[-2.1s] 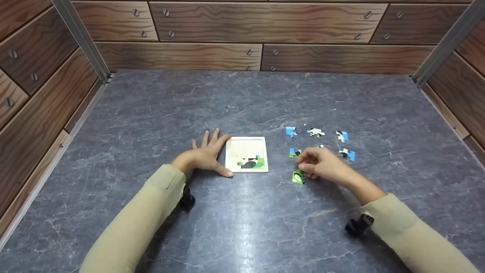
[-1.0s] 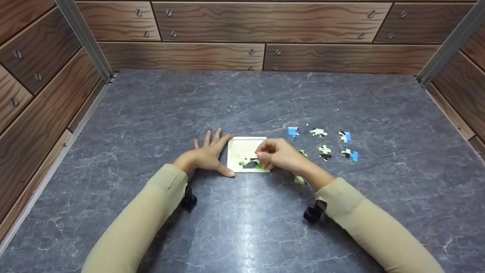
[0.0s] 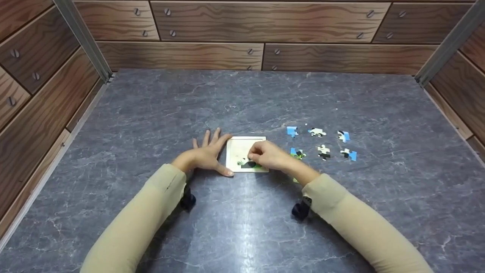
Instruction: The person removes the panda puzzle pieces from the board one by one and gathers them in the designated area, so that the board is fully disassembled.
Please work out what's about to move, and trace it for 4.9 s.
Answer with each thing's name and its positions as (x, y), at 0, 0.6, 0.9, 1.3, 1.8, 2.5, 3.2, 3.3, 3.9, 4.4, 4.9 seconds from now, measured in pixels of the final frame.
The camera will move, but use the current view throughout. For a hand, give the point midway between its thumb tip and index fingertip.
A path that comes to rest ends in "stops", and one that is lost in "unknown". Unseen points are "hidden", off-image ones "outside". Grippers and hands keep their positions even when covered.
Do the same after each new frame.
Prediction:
black, white and green panda puzzle piece: (247, 163) (247, 163) (246, 162) (246, 163) (243, 163) (267, 162) (306, 167) (311, 168) (330, 173) stops
right hand: (256, 161) (258, 162) (258, 162) (257, 161) (256, 165) (278, 163) (315, 166) (320, 167) (338, 174) (339, 172) (333, 168)

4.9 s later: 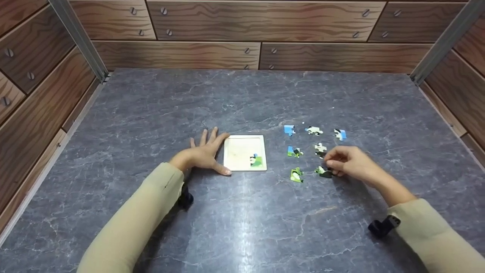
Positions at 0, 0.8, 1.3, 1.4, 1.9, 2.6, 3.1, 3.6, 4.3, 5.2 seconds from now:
green corner puzzle piece with small panda and blue tab: (256, 161) (256, 161) (256, 161) (256, 161) (256, 161) (256, 161) (256, 161) (256, 161) (256, 163) (287, 165)
right hand: (330, 166) (300, 162) (281, 162) (278, 162) (269, 160) (263, 159) (263, 157) (263, 158) (264, 162) (293, 162)

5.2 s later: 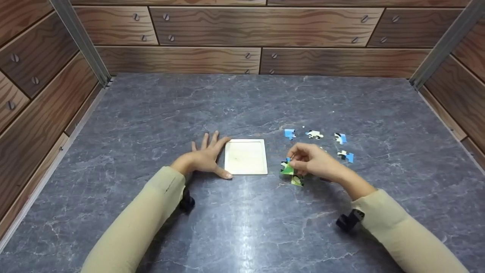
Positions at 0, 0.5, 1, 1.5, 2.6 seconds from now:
green corner puzzle piece with small panda and blue tab: (287, 168) (312, 169) (337, 172) (356, 176) hidden
right hand: (294, 166) (319, 167) (343, 170) (361, 174) unknown

